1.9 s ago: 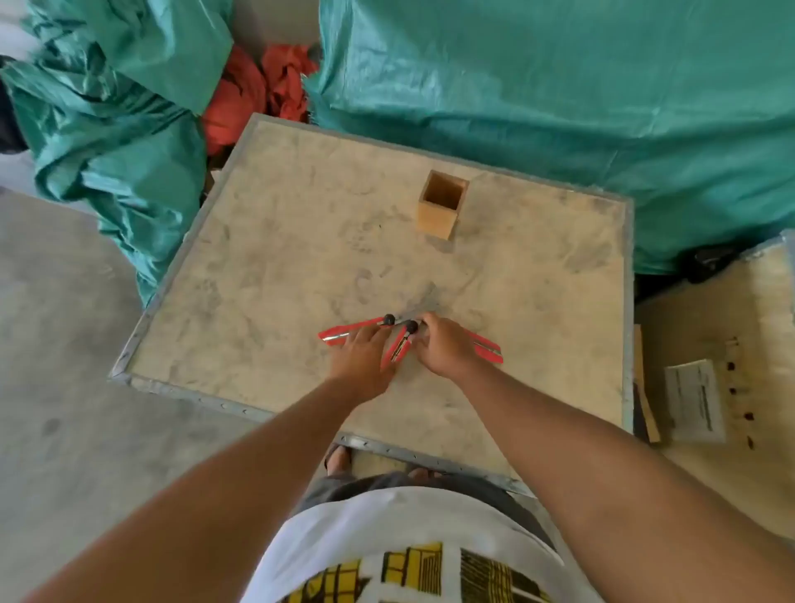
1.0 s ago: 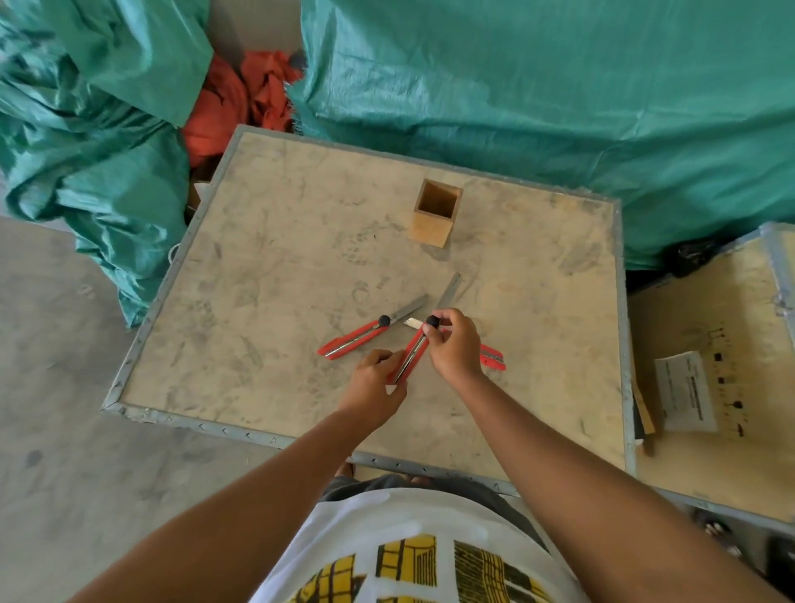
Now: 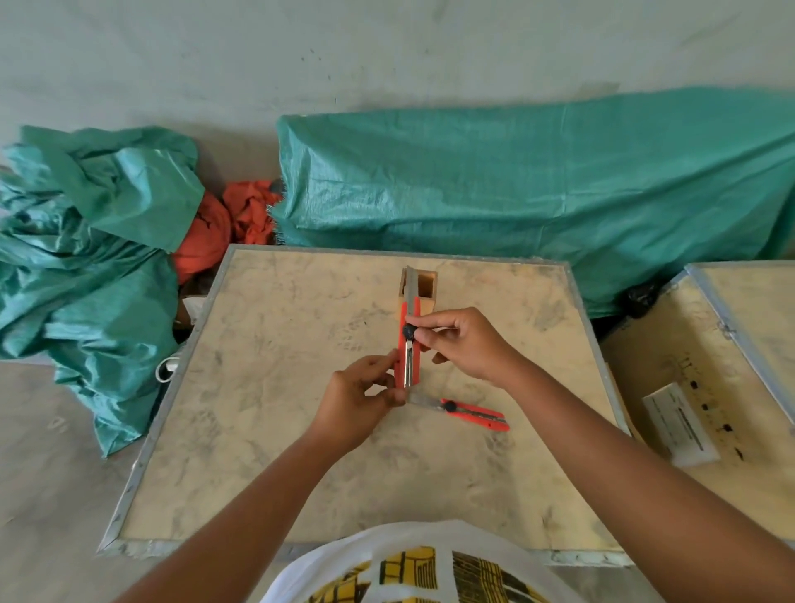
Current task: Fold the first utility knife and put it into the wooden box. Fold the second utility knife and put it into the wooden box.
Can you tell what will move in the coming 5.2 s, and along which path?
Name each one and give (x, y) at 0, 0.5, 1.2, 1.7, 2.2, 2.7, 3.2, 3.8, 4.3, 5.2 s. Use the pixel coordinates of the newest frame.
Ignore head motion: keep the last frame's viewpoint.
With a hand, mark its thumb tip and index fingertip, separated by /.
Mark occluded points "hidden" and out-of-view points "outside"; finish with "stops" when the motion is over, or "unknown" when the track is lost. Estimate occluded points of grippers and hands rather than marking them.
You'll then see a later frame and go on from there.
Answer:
red utility knife: (409, 341) (413, 334) (427, 330) (440, 302) (436, 252) (425, 277) stops
red utility knife: (367, 423) (367, 423) (367, 423) (367, 423) (367, 423) (367, 423) (367, 423) (369, 422) (367, 413) (406, 372)
left hand: (403, 396)/(401, 347) (409, 398)/(407, 350) (425, 397)/(420, 345) (432, 361)/(434, 316) (427, 286)/(412, 255) (416, 300)/(411, 270) (403, 330)/(392, 304) (353, 445)/(358, 422) (352, 445)/(353, 411) (392, 420)/(390, 381)
right hand: (419, 335)/(408, 319) (416, 366)/(407, 351) (425, 366)/(429, 352) (449, 309)/(443, 290) (441, 256)/(436, 242) (435, 275)/(427, 263) (429, 318)/(425, 304) (387, 414)/(390, 396) (381, 384)/(381, 375) (415, 377)/(405, 359)

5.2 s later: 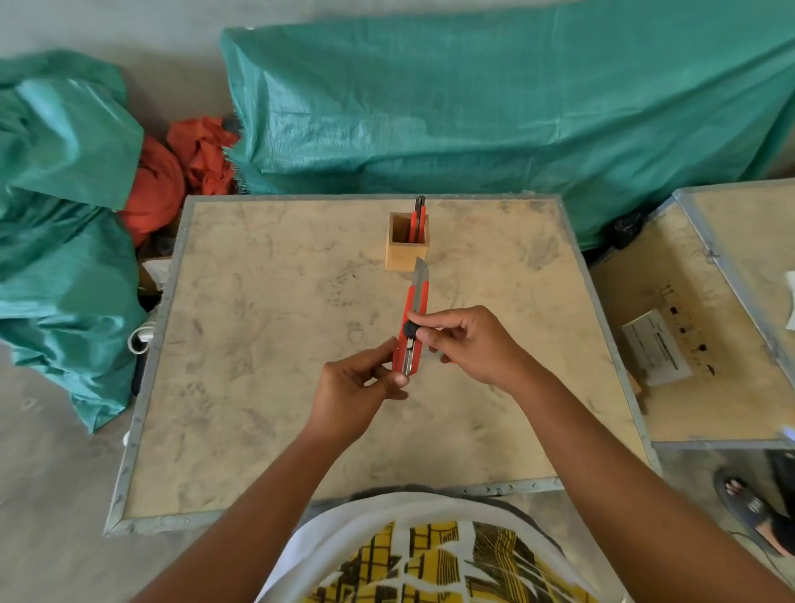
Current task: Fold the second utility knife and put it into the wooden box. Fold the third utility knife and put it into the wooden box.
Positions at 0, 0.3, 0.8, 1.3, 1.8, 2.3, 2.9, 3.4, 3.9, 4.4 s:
red utility knife: (411, 327) (450, 304) (470, 281) (451, 271) (437, 228) (412, 204) (400, 217) stops
left hand: (402, 379)/(397, 339) (446, 363)/(444, 323) (482, 348)/(473, 303) (458, 334)/(448, 290) (428, 272)/(427, 239) (411, 238)/(389, 209) (410, 246)/(396, 218) (440, 334)/(430, 315) (426, 362)/(431, 351) (436, 336)/(439, 319)
right hand: (423, 332)/(410, 313) (459, 339)/(444, 323) (484, 318)/(470, 301) (455, 308)/(460, 295) (447, 232)/(441, 216) (420, 205)/(413, 197) (428, 224)/(417, 217) (469, 324)/(456, 316) (461, 357)/(449, 355) (471, 344)/(454, 333)

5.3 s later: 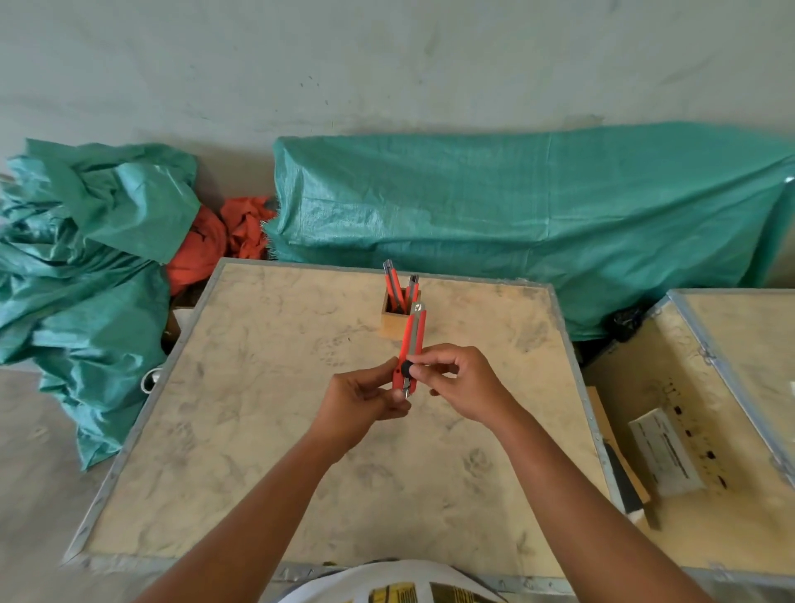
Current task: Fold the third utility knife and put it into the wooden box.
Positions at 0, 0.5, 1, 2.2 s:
red utility knife: (411, 349) (412, 336) (421, 329) (418, 277)
left hand: (401, 396)/(402, 363) (401, 384)/(404, 350) (412, 379)/(415, 343) (413, 310)/(399, 275)
right hand: (413, 369)/(407, 357) (404, 372)/(406, 358) (417, 362)/(413, 338) (422, 286)/(420, 268)

